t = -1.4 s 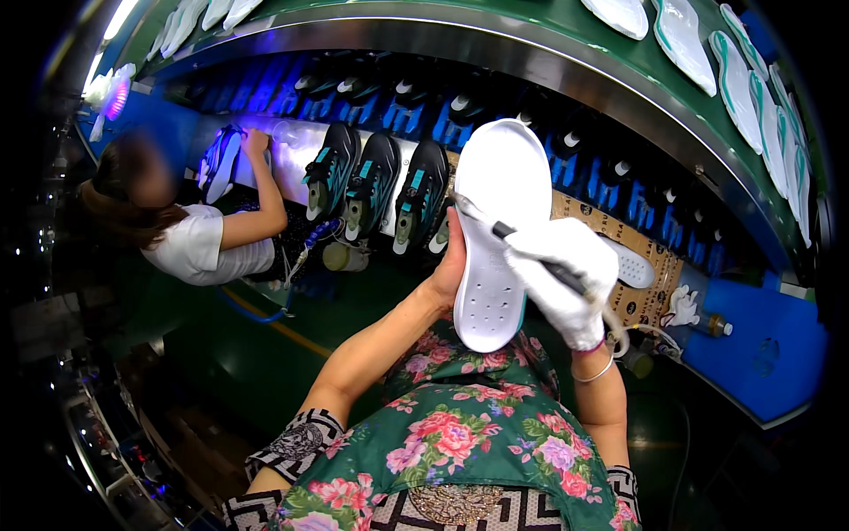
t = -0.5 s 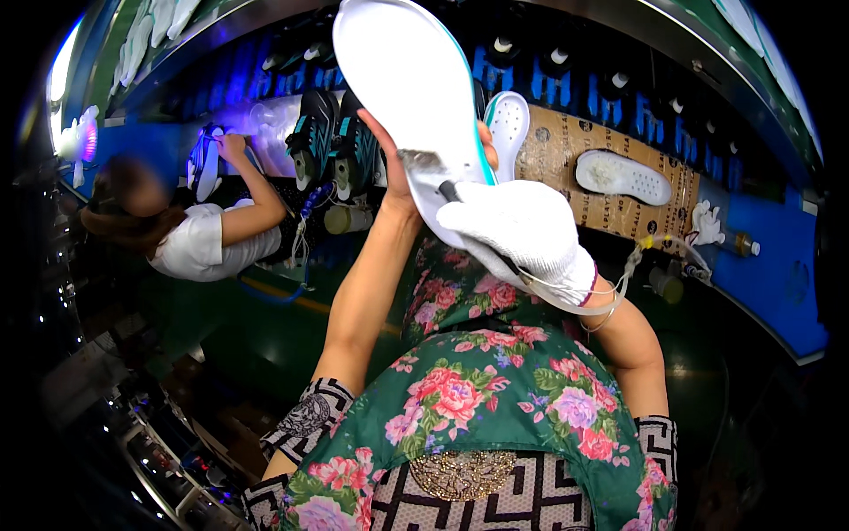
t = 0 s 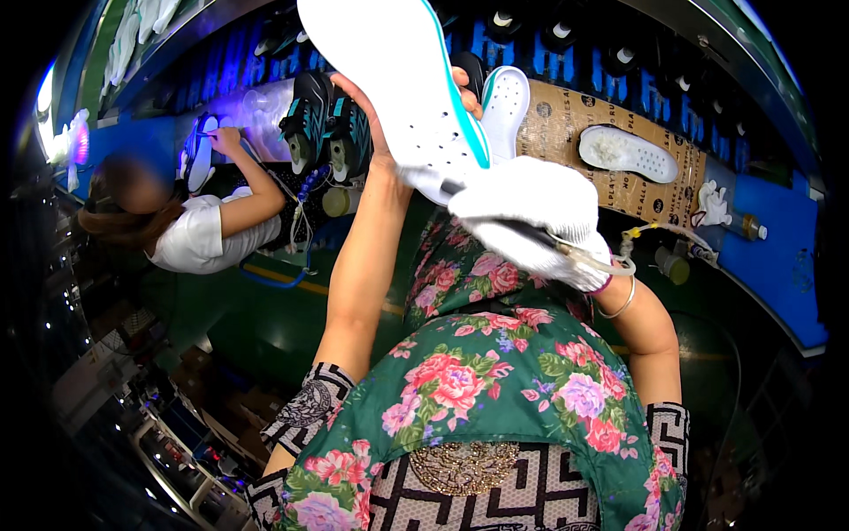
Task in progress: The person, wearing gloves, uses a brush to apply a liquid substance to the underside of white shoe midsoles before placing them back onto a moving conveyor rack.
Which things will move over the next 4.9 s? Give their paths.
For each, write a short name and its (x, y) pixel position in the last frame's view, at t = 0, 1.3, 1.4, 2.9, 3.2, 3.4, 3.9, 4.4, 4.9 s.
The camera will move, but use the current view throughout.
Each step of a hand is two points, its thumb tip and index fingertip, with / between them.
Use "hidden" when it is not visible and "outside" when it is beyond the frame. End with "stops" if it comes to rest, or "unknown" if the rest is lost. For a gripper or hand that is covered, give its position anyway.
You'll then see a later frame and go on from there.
glue brush with black handle and feed tube: (480, 210) (482, 219) (480, 220) (537, 156) (535, 137) (549, 101) (499, 133) (534, 122) (491, 181)
white midsole with teal stripe: (405, 82) (504, 127) (501, 129) (492, 128) (485, 127) (499, 133) (485, 114) (485, 96) (460, 70)
left hand: (326, 79)/(450, 58) (539, 74)/(515, 99) (541, 77)/(512, 97) (428, 151)/(500, 119) (417, 137)/(500, 104) (437, 147)/(506, 119) (442, 140)/(511, 115) (418, 107)/(503, 76) (388, 84)/(509, 56)
right hand: (473, 220)/(454, 208) (475, 227)/(458, 215) (478, 227)/(460, 212) (527, 160)/(529, 142) (528, 153)/(529, 130) (538, 132)/(532, 87) (497, 153)/(498, 126) (521, 143)/(521, 115) (493, 188)/(481, 168)

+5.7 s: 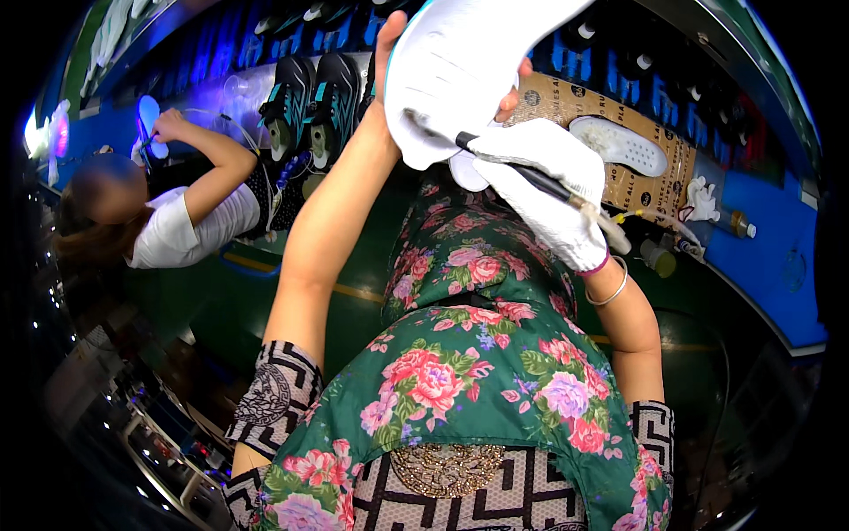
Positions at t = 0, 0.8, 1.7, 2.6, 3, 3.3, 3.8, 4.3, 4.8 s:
glue brush with black handle and feed tube: (497, 159) (483, 177) (602, 136) (592, 151) (615, 135) (634, 118) (547, 108) (505, 106) (481, 118)
white midsole with teal stripe: (471, 56) (510, 42) outside hidden hidden hidden hidden hidden hidden
white midsole with teal stripe: hidden hidden hidden outside outside (214, 41) (430, 195) (440, 156) (469, 144)
left hand: (374, 11)/(515, 33) (428, 8)/(513, 33) (191, 2)/outside unknown
right hand: (479, 188)/(469, 159) (484, 182)/(480, 165) (601, 136)/(600, 119) (601, 150)/(598, 138) (633, 135)/(627, 125) (654, 120)/(644, 108) (575, 110)/(568, 91) (506, 114)/(505, 94) (477, 117)/(463, 97)

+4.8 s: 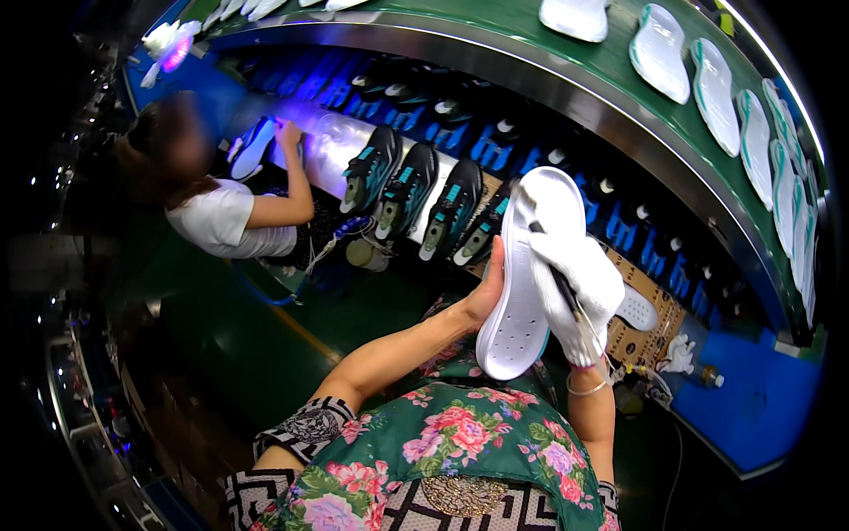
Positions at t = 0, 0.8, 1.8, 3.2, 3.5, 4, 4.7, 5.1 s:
glue brush with black handle and feed tube: (549, 259) (515, 261) (494, 310) (528, 291) (589, 245) (563, 277) (588, 241) (575, 245)
white midsole with teal stripe: (531, 272) (508, 230) (485, 189) (533, 220) (529, 207) (522, 244) (545, 243) (539, 231)
left hand: (489, 231)/(548, 237) (463, 192)/(527, 196) (417, 151)/(520, 181) (568, 187)/(545, 204) (524, 169)/(556, 188) (464, 205)/(529, 217) (489, 253)/(539, 242) (499, 241)/(542, 232)
right hand: (545, 257)/(545, 243) (520, 268)/(519, 256) (490, 311)/(486, 297) (518, 293)/(515, 278) (581, 249)/(583, 238) (555, 277)/(559, 263) (563, 270)/(583, 226) (555, 258)/(571, 234)

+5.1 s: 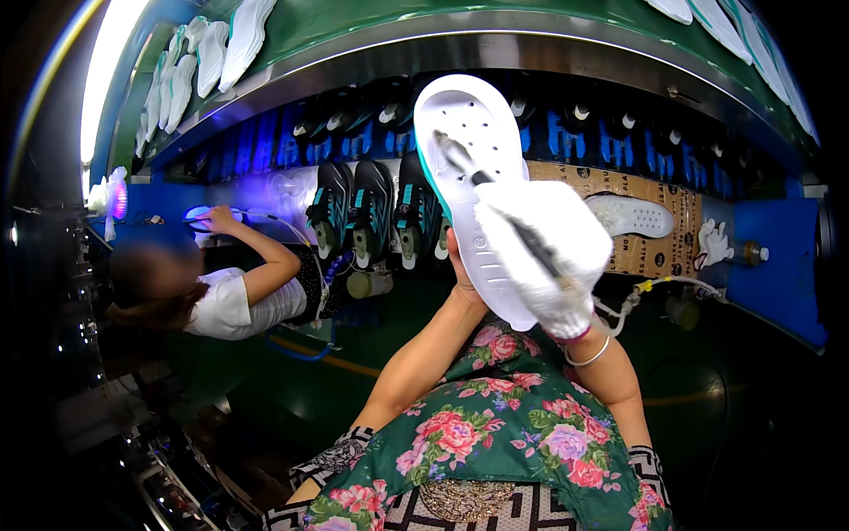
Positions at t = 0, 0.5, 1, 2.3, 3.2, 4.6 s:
glue brush with black handle and feed tube: (499, 207) (489, 230) (477, 252) (483, 285) (523, 228) (614, 207)
white midsole with teal stripe: (480, 199) (455, 178) (439, 157) (512, 161) (463, 196) hidden
white midsole with teal stripe: (245, 40) (245, 40) (245, 40) (245, 40) (245, 40) (257, 55)
left hand: (450, 227)/(501, 191) (413, 197)/(471, 157) (389, 189)/(485, 151) (418, 132)/(515, 153) (400, 195)/(480, 176) (253, 103)/(244, 95)
right hand: (486, 230)/(485, 199) (486, 229)/(482, 208) (469, 260)/(459, 238) (483, 296)/(466, 287) (525, 224)/(522, 210) (636, 211)/(627, 204)

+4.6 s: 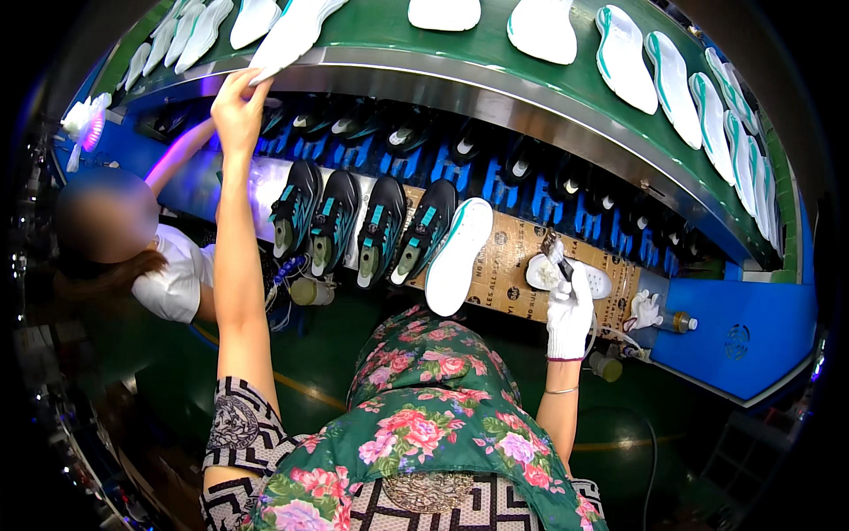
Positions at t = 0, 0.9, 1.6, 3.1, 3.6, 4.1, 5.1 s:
glue brush with black handle and feed tube: (562, 264) (481, 244) (482, 250) (427, 317) (437, 302) (424, 317) (441, 304)
white midsole with teal stripe: (292, 36) (441, 295) (452, 273) (379, 213) (392, 207) (438, 222) (438, 249)
left hand: (269, 81)/(263, 69) (404, 227)/(447, 233) (405, 248)/(470, 241) (326, 214)/(418, 204) (329, 186)/(424, 188) (400, 174)/(459, 187) (475, 219)/(450, 223)
right hand: (582, 270)/(575, 263) (495, 252)/(490, 230) (473, 250)/(468, 236) (425, 321)/(412, 311) (427, 311)/(418, 302) (425, 324)/(411, 316) (432, 308)/(425, 296)

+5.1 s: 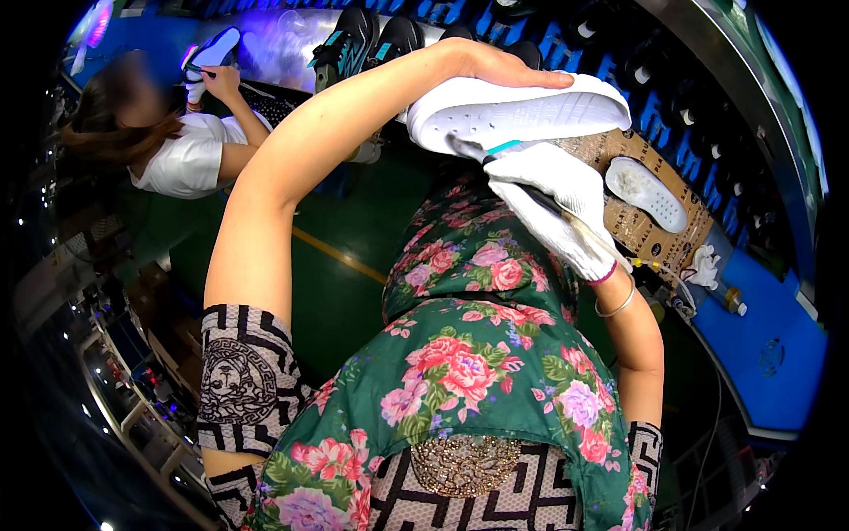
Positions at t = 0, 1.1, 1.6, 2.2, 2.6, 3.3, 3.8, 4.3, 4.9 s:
glue brush with black handle and feed tube: (520, 181) (607, 131) (601, 143) (609, 99) (582, 102) (560, 133) (591, 152) (534, 201) (526, 212)
white midsole with teal stripe: (517, 114) (554, 108) (532, 79) (541, 99) (535, 79) (525, 44) (520, 44) (537, 50) (593, 87)
left hand: (573, 89)/(534, 89) (545, 104)/(571, 97) (461, 81)/(552, 67) (501, 112)/(560, 103) (500, 87)/(567, 78) (466, 58)/(567, 52) (448, 40)/(574, 42) (450, 21)/(568, 28) outside/(610, 81)
right hand: (506, 184)/(501, 166) (598, 125)/(601, 118) (585, 139)/(598, 119) (592, 131)/(610, 104) (576, 117)/(593, 85) (550, 136)/(564, 104) (550, 162)/(561, 134) (522, 198)/(517, 168) (515, 221)/(512, 204)

